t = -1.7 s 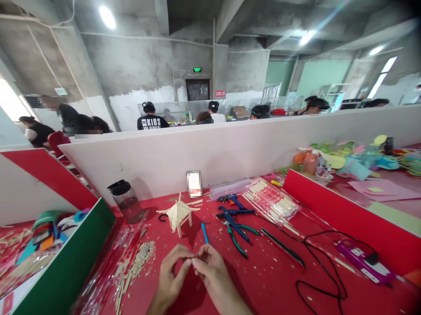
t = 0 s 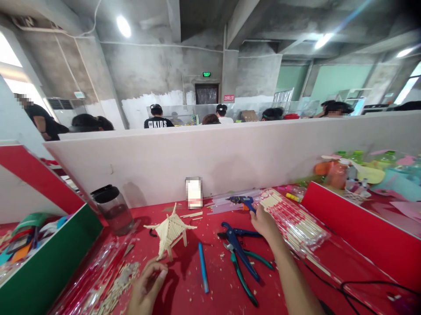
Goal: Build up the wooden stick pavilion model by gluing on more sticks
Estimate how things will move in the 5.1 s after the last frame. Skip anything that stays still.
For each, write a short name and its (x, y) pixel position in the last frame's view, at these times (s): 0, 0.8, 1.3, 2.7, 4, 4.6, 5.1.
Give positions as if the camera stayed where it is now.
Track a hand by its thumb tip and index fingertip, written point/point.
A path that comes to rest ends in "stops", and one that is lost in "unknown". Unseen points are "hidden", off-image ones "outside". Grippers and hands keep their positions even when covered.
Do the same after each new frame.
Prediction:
blue hot glue gun: (245, 202) (216, 214) (214, 227) (206, 238) (209, 232) (212, 226) (209, 229)
left hand: (167, 270)/(166, 276) (180, 261)/(179, 267) stops
right hand: (253, 212)/(253, 209) (228, 229)/(219, 223) (213, 237)/(215, 241) (200, 248)/(210, 246) (206, 236)/(208, 243) (211, 227)/(212, 243) (206, 232)/(209, 240)

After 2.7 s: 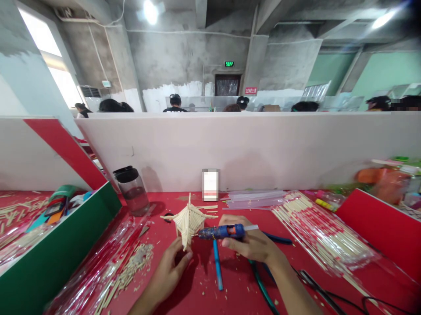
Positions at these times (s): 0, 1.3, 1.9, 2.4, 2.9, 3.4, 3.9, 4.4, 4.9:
blue hot glue gun: (225, 232) (229, 226) (232, 220) (227, 223) (228, 224) (225, 227) (227, 225) (223, 228) (222, 226)
right hand: (219, 241)/(230, 241) (227, 230)/(227, 238) (233, 222)/(231, 238) (225, 225)/(227, 235) (224, 229)/(224, 233) (223, 231)/(229, 235) (225, 229)/(224, 233) (221, 231)/(221, 234) (219, 229)/(228, 241)

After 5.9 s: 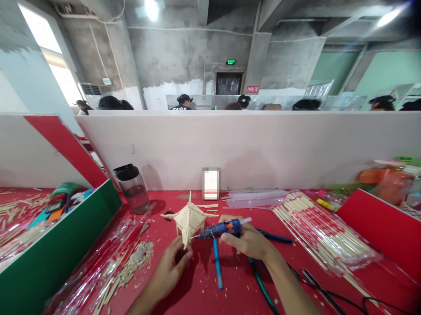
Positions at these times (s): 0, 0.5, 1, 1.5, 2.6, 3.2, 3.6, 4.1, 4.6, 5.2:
right hand: (219, 235)/(220, 241) (217, 235)/(227, 239) (217, 235)/(230, 238) (216, 236)/(230, 238) (217, 236)/(230, 237) (217, 242)/(227, 240) (217, 241)/(227, 239) (217, 241)/(229, 241) (216, 235)/(229, 238) (223, 238)/(227, 242)

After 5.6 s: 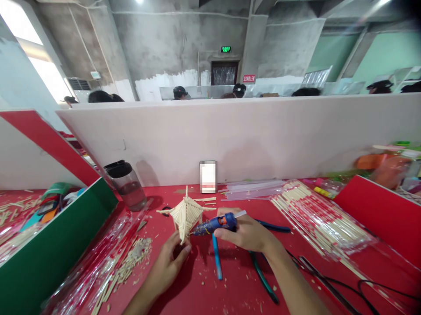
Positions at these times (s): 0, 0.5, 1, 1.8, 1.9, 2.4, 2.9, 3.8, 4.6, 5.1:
blue hot glue gun: (218, 224) (218, 223) (219, 222) (218, 222) (218, 222) (220, 223) (222, 223) (237, 218) (219, 221) (217, 221)
left hand: (194, 244)/(191, 251) (193, 244)/(190, 251) (192, 244)/(190, 252) (194, 244)/(190, 251) (193, 244)/(191, 251) (194, 244)/(190, 251) (193, 244)/(191, 252) (192, 244)/(190, 253) (193, 244)/(190, 251) (191, 242)/(192, 242)
right hand: (213, 232)/(229, 233) (214, 231)/(228, 231) (215, 230)/(232, 230) (213, 230)/(228, 231) (213, 230)/(229, 232) (214, 232)/(230, 231) (219, 232)/(234, 233) (231, 222)/(245, 231) (213, 228)/(229, 231) (211, 227)/(226, 231)

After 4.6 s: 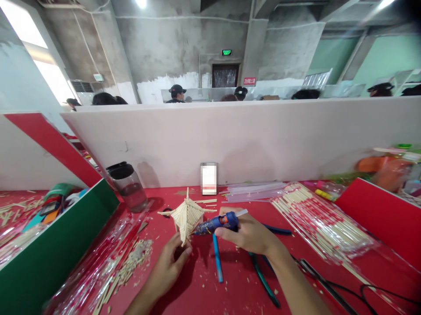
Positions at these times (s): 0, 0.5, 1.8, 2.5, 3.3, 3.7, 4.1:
left hand: (194, 246)/(190, 253) (192, 243)/(193, 243) (192, 244)/(192, 246) (192, 243)/(193, 244) (191, 244)/(192, 248) stops

